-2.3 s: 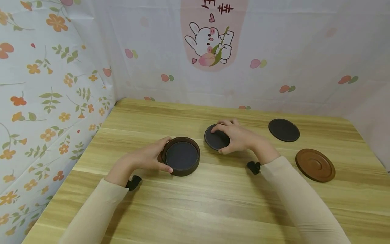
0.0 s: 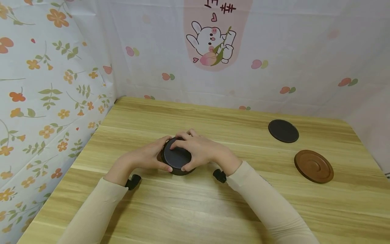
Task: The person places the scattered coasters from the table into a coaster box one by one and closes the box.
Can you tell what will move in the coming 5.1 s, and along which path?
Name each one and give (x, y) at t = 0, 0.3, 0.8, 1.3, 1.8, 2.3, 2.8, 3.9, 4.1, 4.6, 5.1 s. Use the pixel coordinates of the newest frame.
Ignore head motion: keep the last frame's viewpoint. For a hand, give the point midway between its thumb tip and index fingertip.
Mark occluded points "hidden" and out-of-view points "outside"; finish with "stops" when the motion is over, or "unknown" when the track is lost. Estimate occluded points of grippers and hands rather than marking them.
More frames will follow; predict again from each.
right hand: (177, 159) (179, 159) (194, 154) (220, 148) (245, 139) (259, 131) (271, 128) (282, 131) (282, 131) stops

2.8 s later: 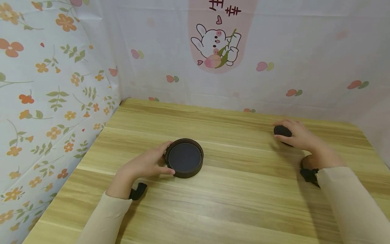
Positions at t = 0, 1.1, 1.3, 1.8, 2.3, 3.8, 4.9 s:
dark round coaster: (288, 135) (288, 134) (288, 134) (288, 136) (289, 138) (268, 135) (241, 140)
right hand: (276, 131) (288, 134) (288, 135) (288, 136) (289, 138) (267, 139) (241, 144)

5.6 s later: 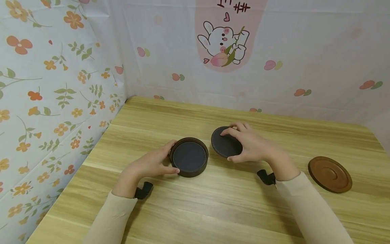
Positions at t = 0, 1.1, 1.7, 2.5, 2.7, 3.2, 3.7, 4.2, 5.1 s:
dark round coaster: (227, 142) (193, 152) (188, 154) stops
right hand: (227, 147) (194, 158) (188, 160) (187, 160) (188, 158) (199, 156) (222, 151) (244, 151) (295, 153)

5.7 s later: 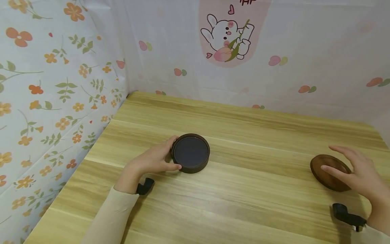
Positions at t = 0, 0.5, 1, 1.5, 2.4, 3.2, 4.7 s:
brown round box lid: (332, 173) (332, 173) (331, 173) (330, 173) (328, 173) (318, 170) (278, 155)
right hand: (330, 155) (328, 161) (322, 165) (323, 167) (321, 166) (312, 166) (275, 155)

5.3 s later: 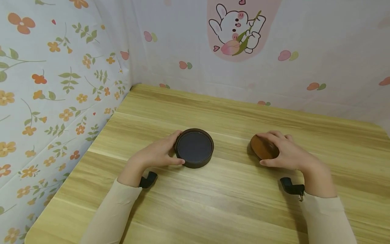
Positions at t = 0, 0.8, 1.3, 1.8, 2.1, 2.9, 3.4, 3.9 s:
brown round box lid: (266, 148) (243, 147) (230, 144) (217, 145) (208, 145) (193, 145) stops
right hand: (261, 149) (239, 148) (225, 147) (213, 148) (204, 148) (189, 150) stops

